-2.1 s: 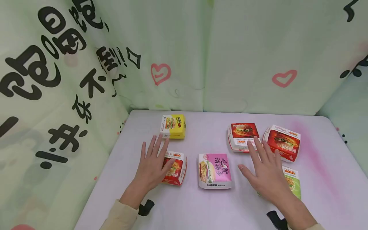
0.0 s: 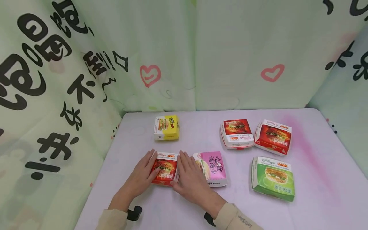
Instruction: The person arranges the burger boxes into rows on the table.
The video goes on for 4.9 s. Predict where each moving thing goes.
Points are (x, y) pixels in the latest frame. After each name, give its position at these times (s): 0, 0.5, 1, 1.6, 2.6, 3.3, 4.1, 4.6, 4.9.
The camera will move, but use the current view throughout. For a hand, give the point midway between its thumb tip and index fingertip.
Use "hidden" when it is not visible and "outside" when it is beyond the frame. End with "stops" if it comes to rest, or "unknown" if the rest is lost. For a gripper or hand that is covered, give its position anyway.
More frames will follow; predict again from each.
red burger box: (164, 169) (164, 169) (164, 168) (163, 165) (169, 167) (166, 173) (163, 169) (163, 162) (164, 160)
left hand: (164, 160) (165, 157) (166, 152) (163, 152) (166, 158) (162, 165) (164, 166) (164, 162) (167, 161)
right hand: (179, 168) (176, 172) (176, 172) (176, 169) (171, 173) (171, 178) (174, 171) (175, 166) (175, 160)

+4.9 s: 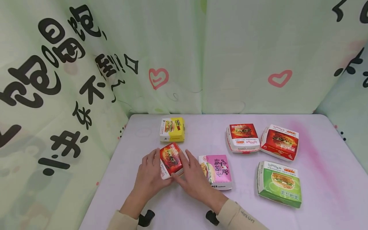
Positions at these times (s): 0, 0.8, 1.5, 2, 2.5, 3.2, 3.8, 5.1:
red burger box: (171, 161) (174, 163) (174, 173) (173, 170) (172, 172) (177, 170) (180, 170) (176, 170)
left hand: (172, 162) (178, 165) (177, 177) (174, 172) (173, 172) (180, 171) (180, 172) (206, 162)
right hand: (181, 162) (178, 162) (179, 167) (178, 175) (179, 176) (186, 174) (191, 174) (216, 171)

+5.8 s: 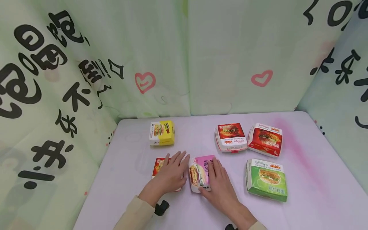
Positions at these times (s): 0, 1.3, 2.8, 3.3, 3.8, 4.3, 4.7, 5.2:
left hand: (193, 165) (209, 165) (211, 168) (212, 172) (213, 172) (209, 169) (212, 170) (210, 173)
right hand: (208, 174) (216, 170) (218, 166) (219, 163) (219, 163) (216, 173) stops

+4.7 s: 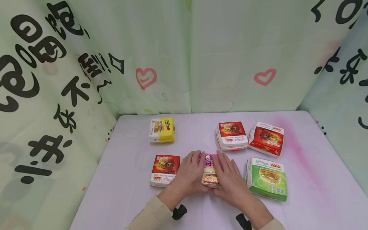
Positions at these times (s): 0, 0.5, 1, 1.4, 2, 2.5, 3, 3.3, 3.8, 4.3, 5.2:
pink burger box: (210, 170) (208, 170) (206, 172) (203, 171) stops
left hand: (212, 169) (210, 171) (209, 174) (206, 174) unknown
right hand: (215, 171) (215, 171) (213, 172) (210, 172) (212, 174) (213, 175) (216, 175) (222, 175) (237, 175) (256, 175) (268, 181)

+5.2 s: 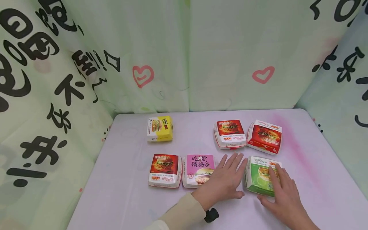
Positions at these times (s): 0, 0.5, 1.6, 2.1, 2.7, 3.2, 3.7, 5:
green burger box: (265, 176) (265, 176) (264, 176) (264, 177) (264, 176) (255, 176) (251, 179) (249, 175)
left hand: (249, 175) (255, 177) (255, 176) (254, 178) (255, 178) (246, 165) (245, 168) (246, 174)
right hand: (266, 180) (268, 179) (273, 180) (263, 181) (268, 179) (261, 178) (257, 179) (254, 180)

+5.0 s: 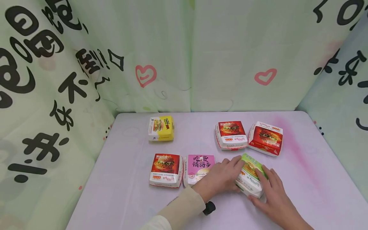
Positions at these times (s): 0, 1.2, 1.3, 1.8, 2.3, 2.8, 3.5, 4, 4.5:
green burger box: (250, 176) (251, 180) (250, 179) (244, 176) (241, 175) (239, 177) stops
right hand: (254, 181) (255, 181) (255, 180) (251, 178) (246, 177) (244, 178) stops

